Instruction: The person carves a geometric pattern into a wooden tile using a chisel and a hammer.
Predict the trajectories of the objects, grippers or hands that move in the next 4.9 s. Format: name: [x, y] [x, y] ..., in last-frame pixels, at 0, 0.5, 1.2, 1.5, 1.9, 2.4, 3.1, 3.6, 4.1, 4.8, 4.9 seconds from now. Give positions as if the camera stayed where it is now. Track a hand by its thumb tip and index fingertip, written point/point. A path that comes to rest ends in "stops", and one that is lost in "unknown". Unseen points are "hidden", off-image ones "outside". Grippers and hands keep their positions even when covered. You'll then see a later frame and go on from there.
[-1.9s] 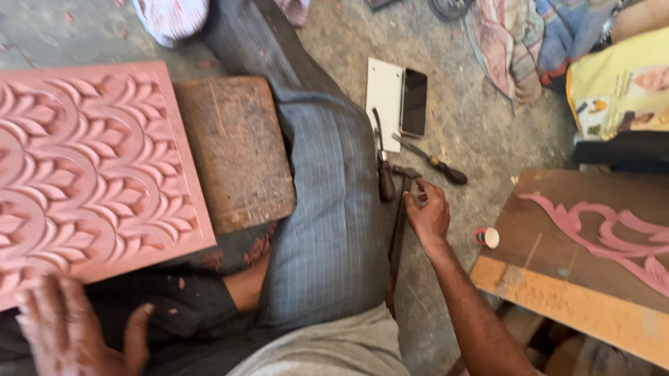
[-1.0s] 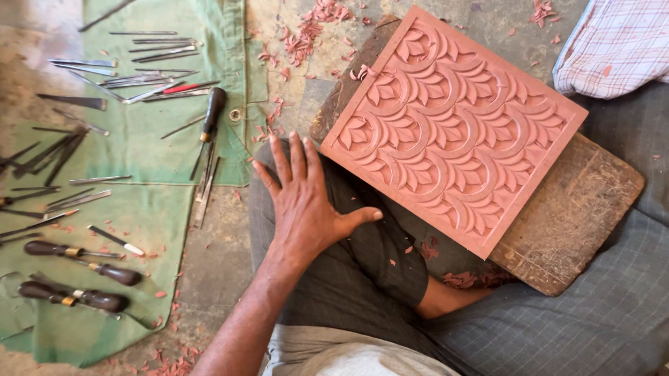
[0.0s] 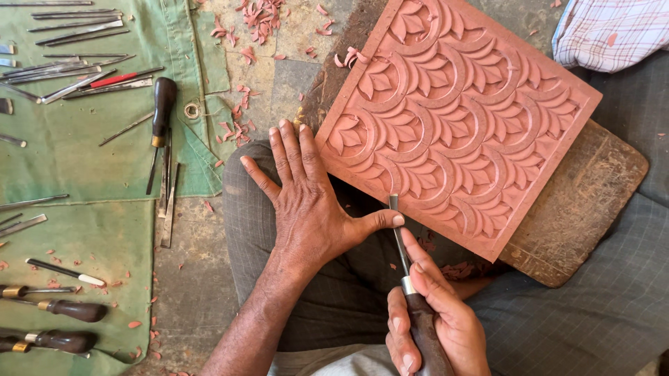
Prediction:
chisel with dark wooden handle and silver ferrule: [410, 287] [409, 287] [416, 288] [406, 287] [405, 284] [406, 282] [425, 280] [403, 286] [402, 286] [431, 276] [429, 268]
left hand: [399, 223]/[295, 131] [400, 222]/[296, 132] [399, 219]/[296, 130] [398, 222]/[295, 132] [397, 220]/[295, 132] [400, 216]/[296, 135] [395, 210]/[294, 137] [398, 226]/[297, 136] [399, 222]/[297, 138] [398, 209]/[290, 139] [396, 206]/[289, 140]
right hand: [422, 273]/[401, 232] [418, 270]/[398, 230] [417, 266]/[399, 220] [415, 270]/[397, 228] [416, 267]/[398, 226] [414, 265]/[399, 224] [424, 255]/[402, 212] [413, 268]/[399, 226] [413, 265]/[398, 225] [428, 251]/[405, 211] [428, 249]/[405, 208]

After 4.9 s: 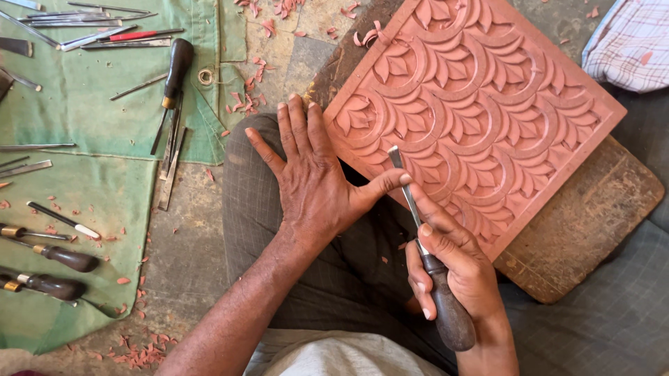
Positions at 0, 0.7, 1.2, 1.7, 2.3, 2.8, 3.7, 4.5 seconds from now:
chisel with dark wooden handle and silver ferrule: [428, 251] [394, 274] [399, 270] [404, 273] [396, 274] [414, 272] [402, 272] [434, 258]
left hand: [403, 186]/[305, 107] [403, 211]/[314, 111] [404, 206]/[311, 112] [405, 207]/[311, 112] [403, 208]/[311, 113] [407, 202]/[309, 113] [407, 203]/[313, 109] [409, 185]/[303, 109]
right hand: [429, 232]/[411, 191] [407, 254]/[403, 215] [411, 250]/[403, 210] [414, 253]/[407, 211] [409, 253]/[403, 213] [423, 250]/[409, 209] [408, 250]/[411, 206] [434, 235]/[417, 193]

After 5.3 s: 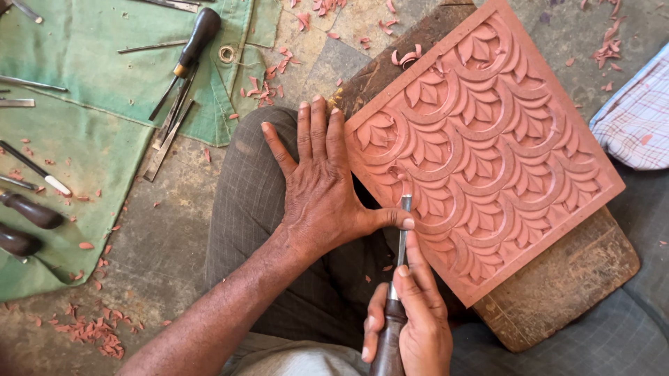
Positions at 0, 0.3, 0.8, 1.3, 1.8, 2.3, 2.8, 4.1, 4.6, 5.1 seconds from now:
chisel with dark wooden handle and silver ferrule: [395, 292] [403, 290] [427, 275] [407, 295] [410, 287] [436, 268] [415, 288] [433, 284] [447, 274] [448, 272]
left hand: [410, 227]/[331, 113] [410, 219]/[329, 115] [411, 207]/[327, 113] [408, 228]/[324, 112] [407, 215]/[322, 115] [407, 199]/[322, 113] [409, 216]/[322, 115] [408, 211]/[320, 116] stops
right hand: [406, 272]/[408, 228] [411, 266]/[410, 220] [430, 254]/[416, 212] [411, 274]/[411, 226] [412, 267]/[408, 220] [435, 249]/[414, 205] [416, 269]/[411, 221] [429, 263]/[414, 222] [441, 250]/[417, 213] [443, 248]/[419, 213]

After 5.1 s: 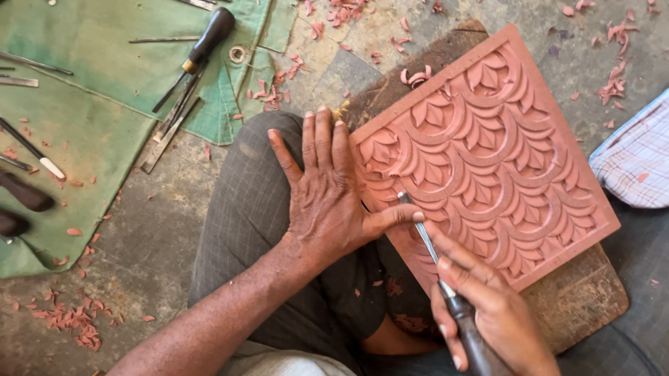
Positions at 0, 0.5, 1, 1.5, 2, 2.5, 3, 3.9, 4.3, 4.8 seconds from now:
chisel with dark wooden handle and silver ferrule: [448, 288] [452, 277] [443, 295] [446, 289] [504, 271] [432, 295] [460, 272] [449, 277] [509, 285] [424, 308]
left hand: [413, 221]/[338, 124] [411, 213]/[339, 125] [411, 232]/[336, 126] [412, 221]/[334, 127] [408, 213]/[331, 119] [408, 226]/[318, 125] [404, 217]/[317, 126] [403, 222]/[319, 126] [402, 243]/[312, 136] [410, 232]/[309, 137]
right hand: [446, 265]/[423, 229] [449, 251]/[420, 221] [439, 271]/[421, 232] [442, 266]/[420, 230] [492, 240]/[451, 200] [433, 272]/[414, 233] [446, 243]/[417, 213] [443, 247]/[416, 220] [523, 258]/[487, 211] [428, 283]/[412, 238]

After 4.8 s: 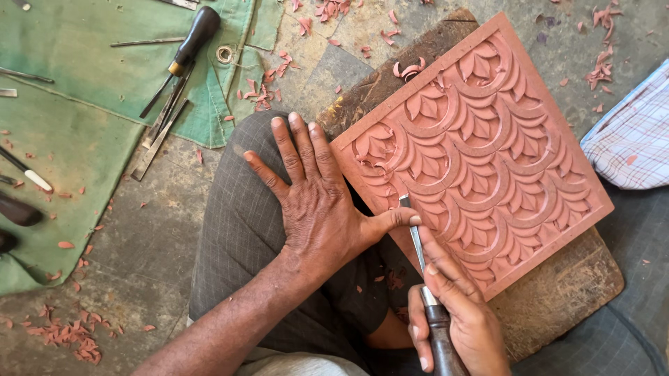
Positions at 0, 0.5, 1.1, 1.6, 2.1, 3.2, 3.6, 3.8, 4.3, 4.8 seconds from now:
chisel with dark wooden handle and silver ferrule: [431, 296] [441, 286] [442, 284] [467, 277] [425, 274] [420, 263] [431, 265] [435, 263] [407, 271] [407, 262]
left hand: [413, 221]/[306, 131] [409, 213]/[305, 129] [409, 212]/[305, 128] [405, 202]/[305, 113] [447, 213]/[372, 75] [440, 205]/[375, 76] [440, 197]/[370, 79] [440, 191]/[367, 77] [431, 212]/[375, 83] [433, 207]/[373, 83]
right hand: [433, 270]/[415, 226] [439, 257]/[416, 220] [441, 257]/[415, 220] [475, 258]/[455, 205] [447, 258]/[437, 214] [441, 248]/[431, 205] [446, 243]/[435, 197] [455, 240]/[438, 194] [430, 257]/[425, 213] [432, 247]/[422, 207]

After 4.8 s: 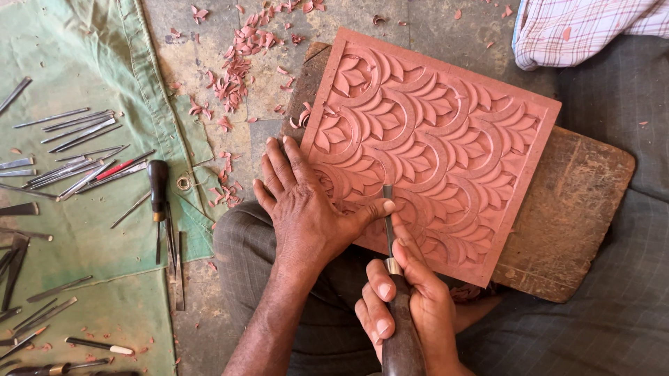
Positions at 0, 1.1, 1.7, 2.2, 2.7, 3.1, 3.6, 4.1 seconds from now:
chisel with dark wooden handle and silver ferrule: [395, 272] [419, 274] [395, 277] [409, 272] [451, 237] [440, 258] [415, 270] [429, 263]
left hand: [393, 209]/[282, 143] [397, 207]/[272, 143] [393, 213]/[277, 145] [394, 205]/[275, 146] [400, 192]/[275, 139] [407, 205]/[281, 140] [407, 198]/[282, 140] [408, 191]/[281, 140]
right hand: [404, 248]/[390, 212] [423, 250]/[403, 211] [403, 253]/[390, 213] [410, 250]/[395, 209] [435, 211]/[405, 181] [437, 230]/[415, 191] [419, 244]/[407, 205] [429, 240]/[409, 198]

